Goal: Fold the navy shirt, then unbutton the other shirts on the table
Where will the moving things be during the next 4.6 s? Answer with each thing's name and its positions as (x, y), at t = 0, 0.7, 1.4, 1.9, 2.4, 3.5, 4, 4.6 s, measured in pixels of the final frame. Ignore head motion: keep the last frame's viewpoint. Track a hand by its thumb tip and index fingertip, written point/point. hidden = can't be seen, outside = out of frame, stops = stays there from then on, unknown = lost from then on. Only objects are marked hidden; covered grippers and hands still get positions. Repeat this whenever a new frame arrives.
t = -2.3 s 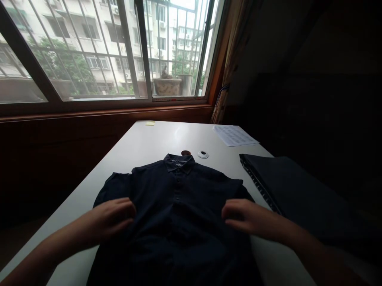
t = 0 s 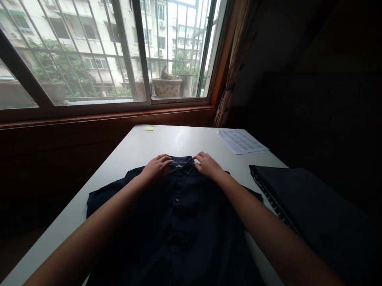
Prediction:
navy short-sleeved button-up shirt: (175, 230) (175, 230) (175, 234) (175, 232) (176, 235) (175, 232) (172, 213) (171, 210)
right hand: (195, 164)/(193, 159) (200, 176)/(197, 167) (244, 192)/(243, 190) (252, 191)/(248, 185) (196, 191)/(196, 177) (220, 175)/(221, 176) (213, 152)/(214, 154) (207, 183)/(205, 176)

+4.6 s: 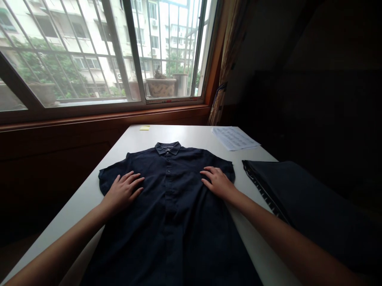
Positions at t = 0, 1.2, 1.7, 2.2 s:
navy short-sleeved button-up shirt: (168, 207) (170, 203) (172, 198) (174, 207)
left hand: (142, 188)/(145, 179) (142, 164)/(142, 158) (144, 159)/(144, 153) (128, 184)/(132, 177)
right hand: (203, 179)/(201, 173) (212, 162)/(209, 156) (211, 156)/(208, 153) (217, 166)/(215, 158)

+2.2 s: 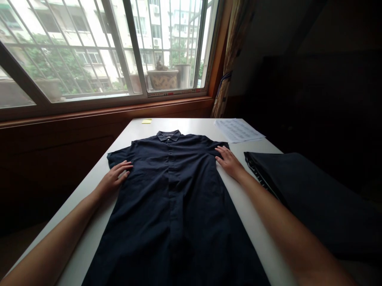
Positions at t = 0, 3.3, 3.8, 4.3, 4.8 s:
navy short-sleeved button-up shirt: (173, 195) (176, 213) (176, 215) (177, 215) (175, 209)
right hand: (217, 157)/(215, 149) outside outside outside (246, 283)/(236, 243)

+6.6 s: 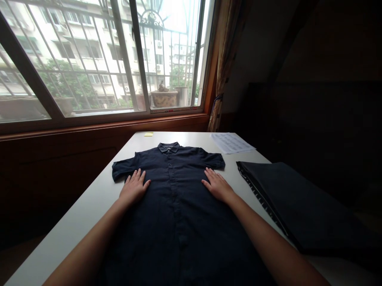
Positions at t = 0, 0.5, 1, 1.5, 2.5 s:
left hand: (149, 181)/(144, 172) (173, 176)/(169, 169) (166, 181)/(159, 172) (154, 186)/(146, 177) (149, 169)/(141, 163)
right hand: (203, 181)/(205, 171) (180, 174)/(183, 166) (186, 178)/(191, 170) (202, 182)/(206, 173) (192, 168)/(196, 161)

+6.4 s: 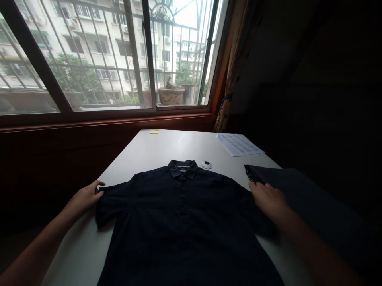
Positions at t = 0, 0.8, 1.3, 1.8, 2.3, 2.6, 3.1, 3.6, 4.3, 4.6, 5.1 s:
navy short-sleeved button-up shirt: (183, 227) (182, 229) (182, 229) (181, 228) (179, 227) (177, 222) stops
right hand: (257, 192)/(251, 191) (199, 180)/(201, 171) (194, 179)/(197, 171) (220, 178)/(222, 171) (218, 173)/(222, 176) (213, 168)/(217, 170) (218, 174)/(215, 170) (241, 205)/(243, 193) (221, 185)/(223, 176) (226, 186)/(230, 176) (229, 186)/(234, 177)

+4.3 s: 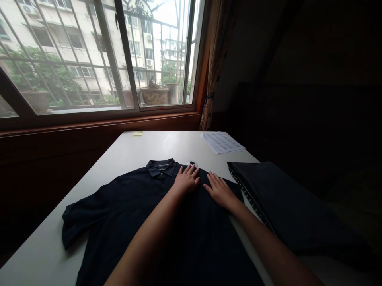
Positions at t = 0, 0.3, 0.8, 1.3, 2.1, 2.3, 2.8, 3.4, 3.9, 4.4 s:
left hand: (200, 179)/(200, 169) (199, 177)/(197, 167) (195, 174)/(192, 165) (195, 179)/(199, 179) (208, 224)/(211, 204) (210, 227)/(216, 212) (206, 214)/(211, 204) (185, 184)/(189, 188) (184, 190)/(183, 177) (184, 196)/(190, 189)
right hand: (206, 185)/(208, 175) (211, 185)/(214, 175) (214, 185)/(218, 176) (227, 183)/(225, 177) (232, 181)/(233, 173) (230, 173)/(234, 164) (223, 174)/(227, 163) (216, 179)/(212, 176) (222, 211)/(219, 207) (228, 210)/(224, 208)

